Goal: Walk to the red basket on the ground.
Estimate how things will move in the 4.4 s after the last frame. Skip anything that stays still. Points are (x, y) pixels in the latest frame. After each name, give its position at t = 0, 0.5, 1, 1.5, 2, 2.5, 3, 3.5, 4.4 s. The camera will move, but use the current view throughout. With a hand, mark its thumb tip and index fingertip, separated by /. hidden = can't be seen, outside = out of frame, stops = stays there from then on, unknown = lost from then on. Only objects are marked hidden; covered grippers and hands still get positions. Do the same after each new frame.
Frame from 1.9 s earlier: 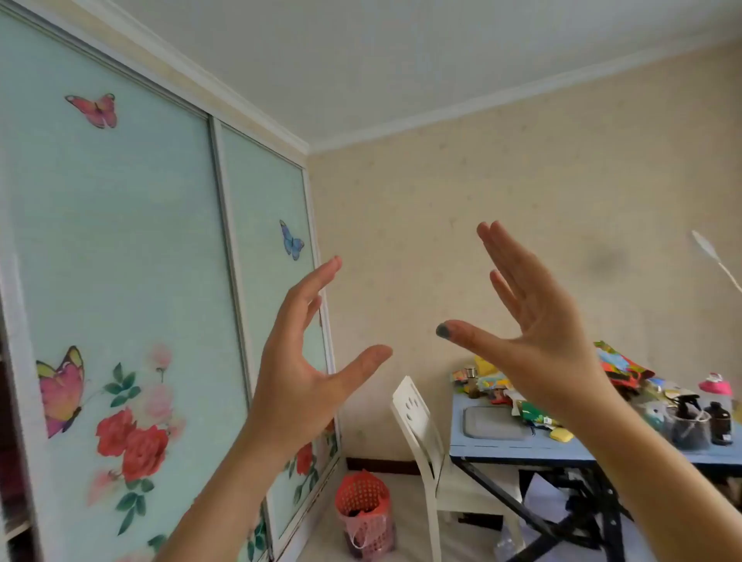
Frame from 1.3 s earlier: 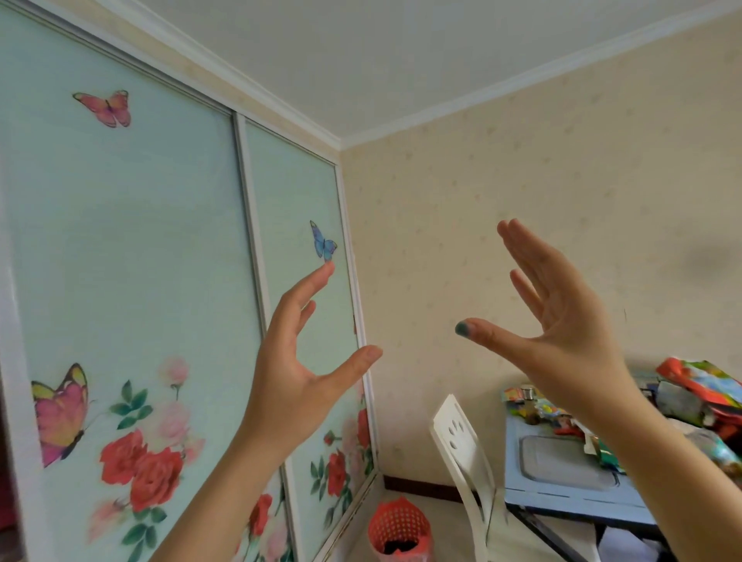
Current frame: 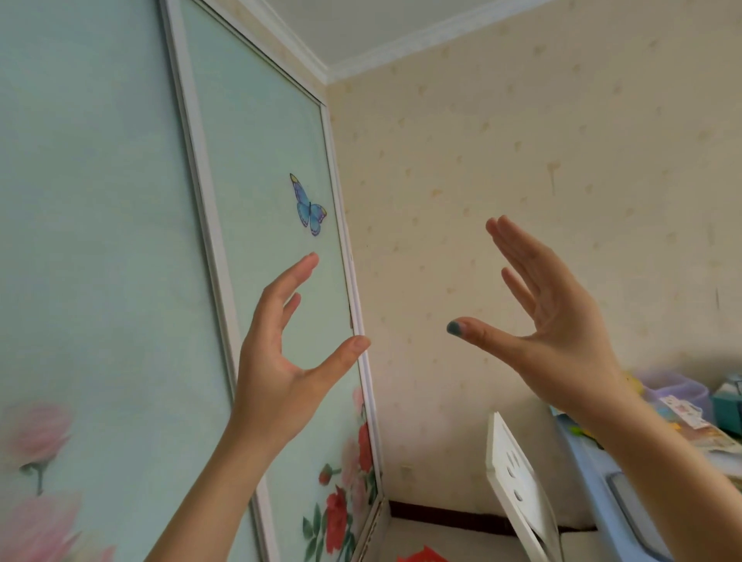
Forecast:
left hand: (363, 337)/(320, 258) (368, 287)/(346, 244) (361, 285)/(344, 255) (354, 282)/(341, 259) (365, 298)/(356, 278) (386, 337)/(378, 319) (397, 380)/(390, 362) (403, 424)/(397, 408) (409, 494)/(403, 479)
right hand: (456, 326)/(496, 220) (414, 275)/(438, 224) (393, 278)/(409, 239) (373, 277)/(388, 247) (382, 293)/(397, 269) (397, 332)/(411, 312) (409, 374)/(424, 359) (415, 420)/(433, 407) (427, 505)/(444, 494)

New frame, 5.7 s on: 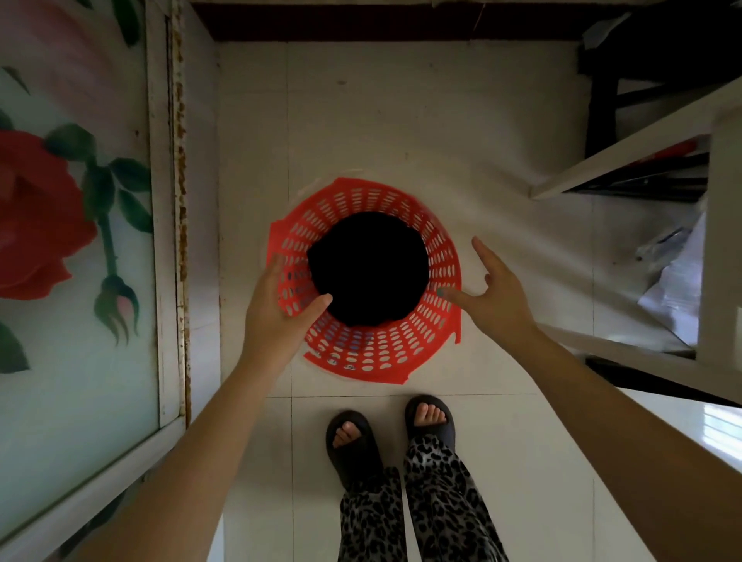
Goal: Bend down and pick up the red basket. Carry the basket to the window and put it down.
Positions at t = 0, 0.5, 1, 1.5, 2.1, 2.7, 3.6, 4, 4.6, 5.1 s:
red plastic basket: (366, 279) (366, 279) (362, 278) (363, 280) (326, 288) hidden hidden hidden hidden hidden
left hand: (331, 293)/(299, 249) (326, 287)/(270, 243) (297, 286)/(275, 268) (292, 283)/(286, 279) (189, 257)/(182, 241) unknown
right hand: (437, 282)/(473, 235) (425, 273)/(464, 232) (436, 273)/(459, 247) (438, 262)/(449, 251) (482, 258)/(509, 215) unknown

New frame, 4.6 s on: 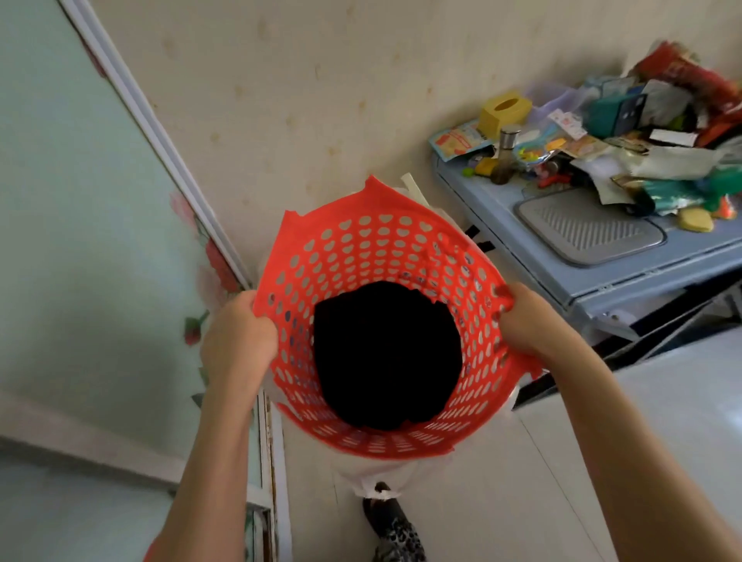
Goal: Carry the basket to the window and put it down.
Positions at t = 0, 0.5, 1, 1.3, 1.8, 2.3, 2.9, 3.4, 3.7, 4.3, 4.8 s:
red plastic basket: (388, 327) (572, 448) outside outside outside outside outside outside outside outside outside
left hand: (261, 311)/(269, 295) (418, 369)/(416, 354) (722, 397)/(722, 373) outside outside outside outside outside outside outside outside
right hand: (487, 309)/(492, 288) outside outside outside outside unknown

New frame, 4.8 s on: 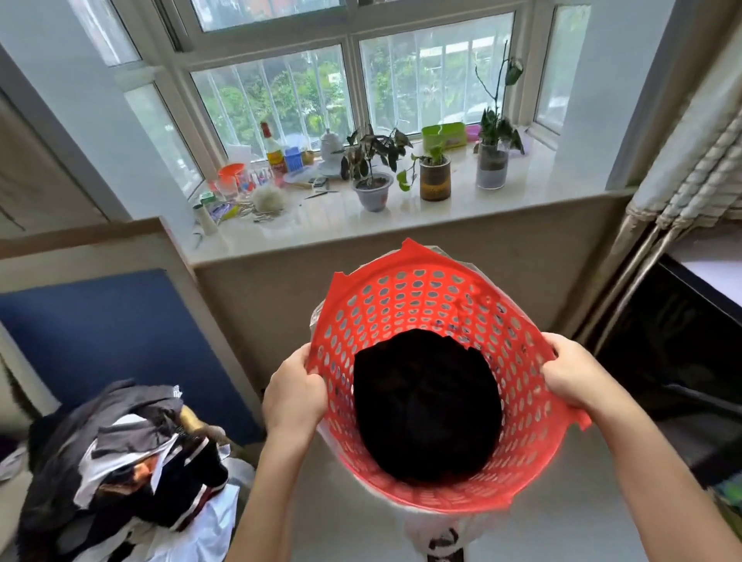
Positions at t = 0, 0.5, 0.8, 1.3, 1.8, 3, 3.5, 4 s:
red plastic basket: (431, 382) (428, 281) (436, 272) (447, 288) (445, 318) (432, 387) (430, 406) (429, 413)
left hand: (317, 359)/(328, 344) (344, 274)/(351, 262) (357, 268)/(364, 253) (376, 285)/(380, 271) (380, 317)/(386, 302) (388, 376)/(391, 368) (393, 396)/(389, 388) (394, 403)/(390, 395)
right hand: (545, 365)/(520, 346) (501, 264)/(488, 255) (506, 259)/(492, 249) (513, 281)/(503, 266) (505, 313)/(500, 304) (480, 402)/(477, 388) (473, 421)/(474, 410) (472, 429)/(475, 416)

